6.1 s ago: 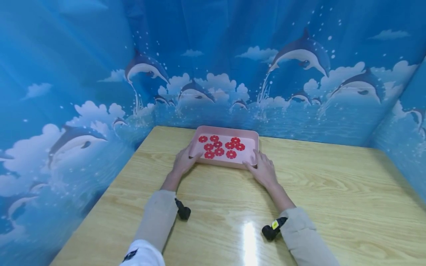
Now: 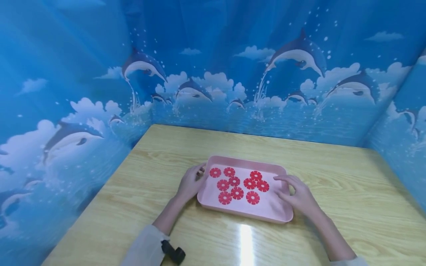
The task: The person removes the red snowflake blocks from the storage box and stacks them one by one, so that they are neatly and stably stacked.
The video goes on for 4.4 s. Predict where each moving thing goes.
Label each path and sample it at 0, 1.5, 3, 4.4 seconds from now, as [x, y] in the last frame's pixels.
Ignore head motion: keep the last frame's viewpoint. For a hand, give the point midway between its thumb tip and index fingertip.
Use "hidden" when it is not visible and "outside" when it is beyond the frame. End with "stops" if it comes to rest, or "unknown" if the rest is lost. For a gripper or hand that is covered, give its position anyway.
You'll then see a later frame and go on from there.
red snowflake block: [263, 186] [263, 186] [269, 182] [306, 184]
right hand: [276, 187] [266, 186] [273, 186] [311, 187]

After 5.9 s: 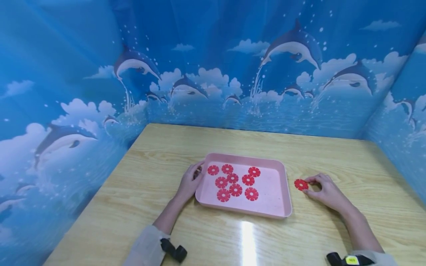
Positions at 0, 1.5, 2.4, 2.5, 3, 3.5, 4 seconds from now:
red snowflake block: [252, 194] [252, 194] [251, 193] [252, 193] [252, 194] [252, 194] [259, 188]
right hand: [304, 186] [258, 189] [254, 196] [254, 196] [255, 196] [255, 195] [263, 191]

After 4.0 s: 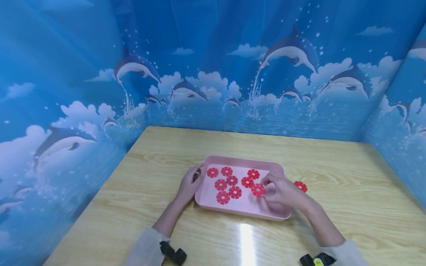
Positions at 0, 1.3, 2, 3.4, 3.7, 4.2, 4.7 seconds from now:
red snowflake block: [258, 190] [297, 180] [301, 184] stops
right hand: [262, 193] [301, 183] [306, 186] stops

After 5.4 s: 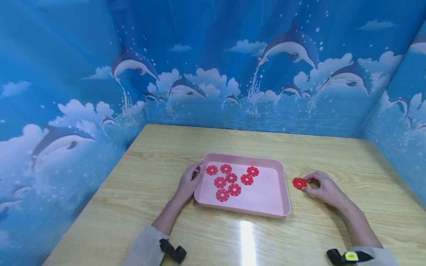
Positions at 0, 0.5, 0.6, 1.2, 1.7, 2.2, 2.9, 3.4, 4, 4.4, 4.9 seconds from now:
right hand: [302, 184] [303, 184] [303, 184] [303, 184] [303, 184] [304, 179] [264, 176] [249, 181] stops

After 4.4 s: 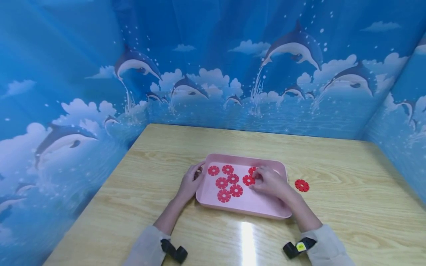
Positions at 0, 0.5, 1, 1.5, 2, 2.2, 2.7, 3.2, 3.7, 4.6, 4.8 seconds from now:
red snowflake block: [249, 180] [248, 181] [249, 182] [250, 183] [256, 180] [259, 180] [272, 178] [290, 176] [302, 177] [303, 183] [303, 184]
right hand: [251, 183] [250, 183] [252, 184] [253, 184] [259, 183] [263, 183] [277, 181] [294, 180] [306, 180] [308, 185] [307, 185]

